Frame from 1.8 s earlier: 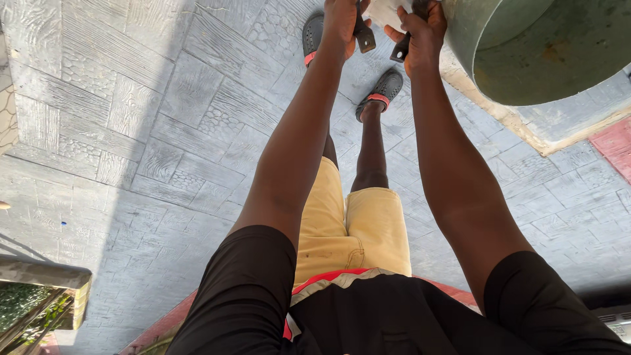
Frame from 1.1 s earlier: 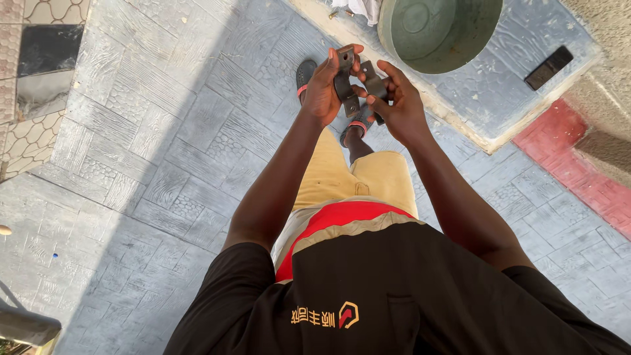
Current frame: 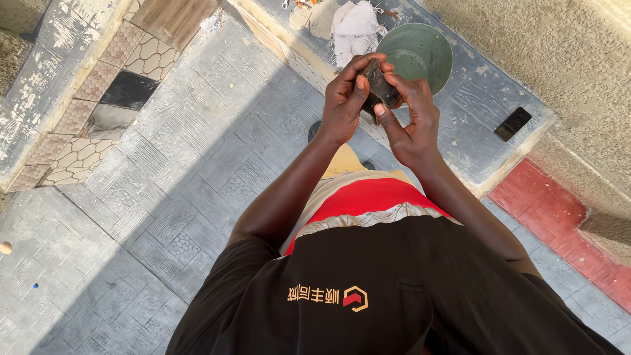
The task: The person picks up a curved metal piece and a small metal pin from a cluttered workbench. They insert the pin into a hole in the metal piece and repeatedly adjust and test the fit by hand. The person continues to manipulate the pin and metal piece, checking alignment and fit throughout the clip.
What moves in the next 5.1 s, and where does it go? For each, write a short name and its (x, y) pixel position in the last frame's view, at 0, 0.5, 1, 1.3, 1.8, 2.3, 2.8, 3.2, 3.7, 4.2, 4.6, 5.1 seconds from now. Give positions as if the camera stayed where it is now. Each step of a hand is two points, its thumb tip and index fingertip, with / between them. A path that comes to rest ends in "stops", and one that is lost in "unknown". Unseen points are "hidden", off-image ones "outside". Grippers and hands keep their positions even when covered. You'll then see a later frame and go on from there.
curved metal clamp half: (369, 95) (367, 91) (338, 100) (293, 75) (272, 47) (264, 93) (263, 102) (262, 83) (292, 102) (312, 179) (329, 214) (315, 222)
curved metal clamp half: (383, 86) (385, 93) (349, 84) (303, 64) (280, 32) (271, 87) (271, 98) (270, 80) (301, 99) (320, 183) (335, 219) (335, 221)
small metal bolt: (335, 98) (335, 98) (335, 98) (335, 98) (335, 98) (335, 98) (329, 109) (323, 111) (319, 107) (361, 172) (343, 216) (346, 221)
left hand: (363, 80)/(380, 58) (376, 98)/(385, 66) (333, 79)/(342, 64) (268, 58)/(287, 45) (244, 29)/(263, 18) (256, 78)/(266, 78) (262, 91)/(271, 94) (260, 72)/(273, 78) (293, 92)/(306, 88) (325, 186)/(334, 177) (329, 230)/(329, 219) (334, 233)/(345, 225)
right hand: (375, 108)/(389, 78) (380, 114)/(391, 82) (357, 110)/(363, 73) (316, 106)/(325, 78) (292, 67)/(302, 42) (319, 105)/(320, 102) (322, 98)/(322, 92) (312, 95)/(313, 90) (304, 90)/(307, 83) (346, 173)/(353, 169) (338, 215)/(338, 210) (346, 220)/(346, 222)

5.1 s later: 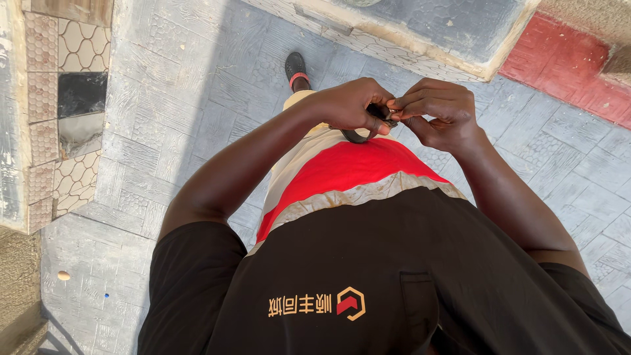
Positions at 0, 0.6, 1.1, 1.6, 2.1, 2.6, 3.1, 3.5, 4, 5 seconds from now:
curved metal clamp half: (357, 132) (356, 121) (347, 117) (333, 117) (360, 57) (376, 65) (390, 48) (389, 50) (379, 70) (385, 49)
curved metal clamp half: (383, 120) (371, 123) (360, 109) (348, 110) (371, 82) (405, 74) (407, 70) (408, 70) (406, 76) (409, 62)
small metal bolt: (393, 115) (386, 103) (387, 88) (389, 73) (391, 57) (413, 28) (432, 37) stops
left hand: (387, 136)/(397, 122) (380, 109)/(414, 78) (369, 78)/(390, 73) (362, 103)/(353, 89) (383, 64)/(378, 52) (384, 19)/(420, 33) (411, 43)/(419, 29) (415, 50)/(414, 37) (404, 42)/(415, 36) (411, 52)/(418, 10)
right hand: (400, 114)/(402, 117) (389, 102)/(388, 97) (373, 100)/(372, 86) (366, 91)/(365, 91) (398, 58)/(396, 50) (424, 34)/(433, 27) (436, 42)/(444, 40) (439, 39)/(445, 35) (433, 47)/(444, 44) (429, 42)/(435, 34)

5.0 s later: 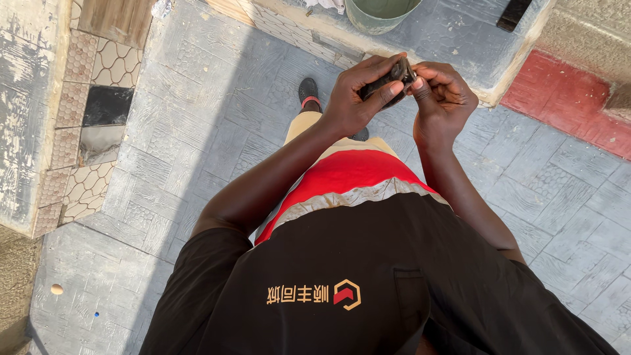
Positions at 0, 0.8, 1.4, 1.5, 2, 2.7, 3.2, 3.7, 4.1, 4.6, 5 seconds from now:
curved metal clamp half: (377, 84) (372, 81) (339, 59) (332, 49) outside outside outside outside outside outside outside
curved metal clamp half: (397, 96) (396, 77) (365, 54) (357, 43) outside outside outside outside outside outside outside
small metal bolt: (412, 76) (402, 75) hidden hidden hidden outside outside outside outside outside outside
left hand: (398, 87)/(404, 54) (401, 92)/(401, 45) (368, 68)/(365, 27) (362, 58)/(358, 17) (330, 9)/outside outside outside outside outside outside outside
right hand: (415, 80)/(420, 73) (404, 74)/(405, 67) (365, 64)/(370, 49) (358, 53)/(363, 36) outside outside outside outside outside outside outside

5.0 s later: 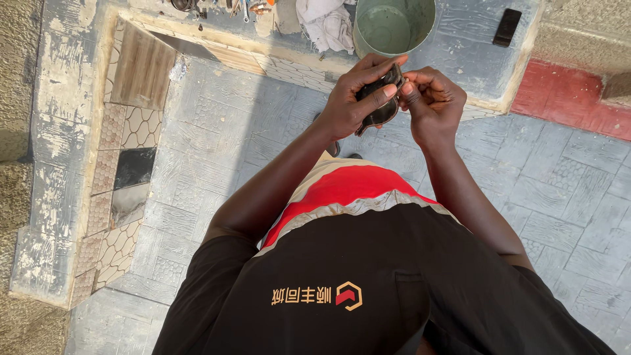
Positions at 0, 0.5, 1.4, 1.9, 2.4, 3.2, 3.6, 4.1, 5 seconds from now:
curved metal clamp half: (370, 92) (373, 88) (356, 92) (345, 90) (355, 75) (393, 47) (377, 30) (356, 36) (360, 20)
curved metal clamp half: (387, 111) (389, 109) (368, 107) (355, 108) (366, 96) (413, 58) (395, 53) (381, 55) (385, 39)
small metal bolt: (402, 82) (405, 79) hidden hidden hidden (424, 40) (408, 27) (394, 19) (395, 1)
left hand: (392, 91)/(403, 58) (395, 90)/(405, 54) (372, 98)/(387, 63) (359, 102)/(377, 70) (373, 86)/(390, 50) (420, 68)/(405, 31) (400, 52)/(391, 13) (373, 29)/(373, 9) (380, 11)/outside
right hand: (404, 84)/(403, 80) (414, 76)/(408, 81) (399, 83)/(383, 99) (388, 93)/(375, 97) (393, 81)/(390, 78) (435, 42)/(428, 40) (414, 26)/(406, 34) (399, 24)/(401, 11) outside/(395, 9)

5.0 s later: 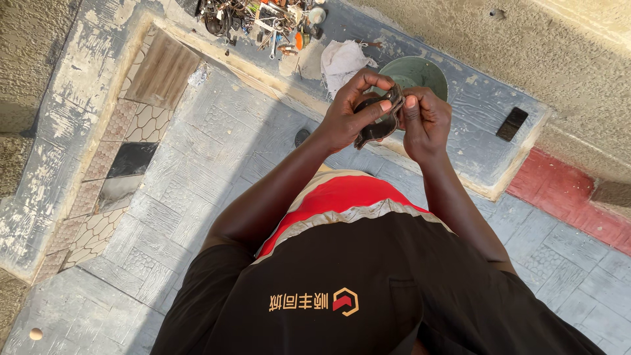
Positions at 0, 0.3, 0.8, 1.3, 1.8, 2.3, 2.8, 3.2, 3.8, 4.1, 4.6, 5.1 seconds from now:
curved metal clamp half: (369, 106) (370, 108) (378, 111) (386, 114) (382, 111) (381, 112) (354, 117) (298, 148) (259, 180) (258, 173) (282, 134) (337, 116)
curved metal clamp half: (386, 126) (388, 128) (395, 131) (402, 135) (399, 132) (399, 134) (372, 134) (311, 159) (267, 184) (268, 176) (293, 134) (351, 107)
small metal bolt: (400, 99) (402, 98) (411, 103) (419, 109) (412, 105) (410, 106) (383, 107) (320, 135) (267, 178) (265, 168) (286, 118) (332, 96)
small metal bolt: (314, 121) (314, 121) (314, 121) (314, 121) (314, 121) (314, 121) (314, 121) (314, 121) (314, 121) (298, 128) (304, 138) (314, 155)
left hand: (386, 105)/(386, 88) (390, 104)/(390, 89) (395, 104)/(399, 92) (404, 112)/(407, 97) (399, 111)/(402, 97) (402, 112)/(404, 97) (373, 114)/(374, 100) (312, 141)/(312, 134) (273, 181)/(272, 170) (270, 168)/(269, 162) (290, 125)/(285, 113) (346, 116)/(328, 82)
right hand: (409, 99)/(399, 104) (410, 95)/(401, 105) (417, 109)/(416, 103) (426, 106)/(418, 116) (423, 108)/(419, 105) (418, 109)/(415, 109) (391, 104)/(383, 112) (326, 130)/(325, 138) (317, 152)/(326, 157) (311, 157)/(318, 159) (320, 145)/(317, 143) (345, 135)/(358, 140)

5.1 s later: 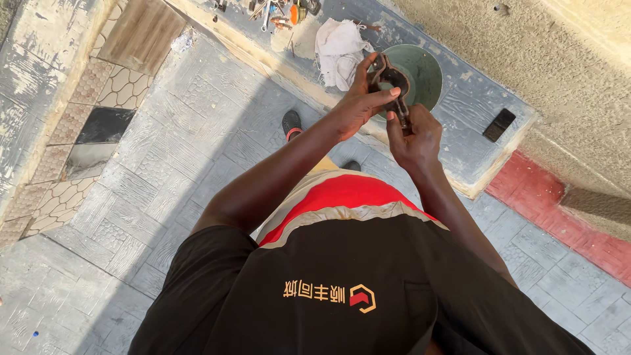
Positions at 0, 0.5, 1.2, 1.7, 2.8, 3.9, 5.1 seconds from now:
curved metal clamp half: (381, 92) (392, 136) (369, 156) (367, 148) (397, 128) stops
curved metal clamp half: (398, 83) (401, 133) (385, 159) (385, 150) (411, 136) (409, 140) (406, 134)
small metal bolt: (379, 68) (373, 114) (364, 176) (366, 167) hidden hidden hidden
small metal bolt: (356, 131) (414, 178) (440, 180) (427, 158) (444, 152) (443, 159) (436, 149)
left hand: (396, 92)/(373, 53) (397, 149)/(404, 127) (380, 125)/(395, 147) (378, 118)/(394, 132) (413, 136)/(418, 116) (411, 137)/(415, 123) (408, 136)/(409, 117)
right hand: (390, 113)/(402, 119) (415, 129)/(406, 145) (408, 158)/(406, 143) (404, 146)/(413, 141) (436, 130)/(433, 128) (427, 135)/(434, 130) (428, 127)/(423, 127)

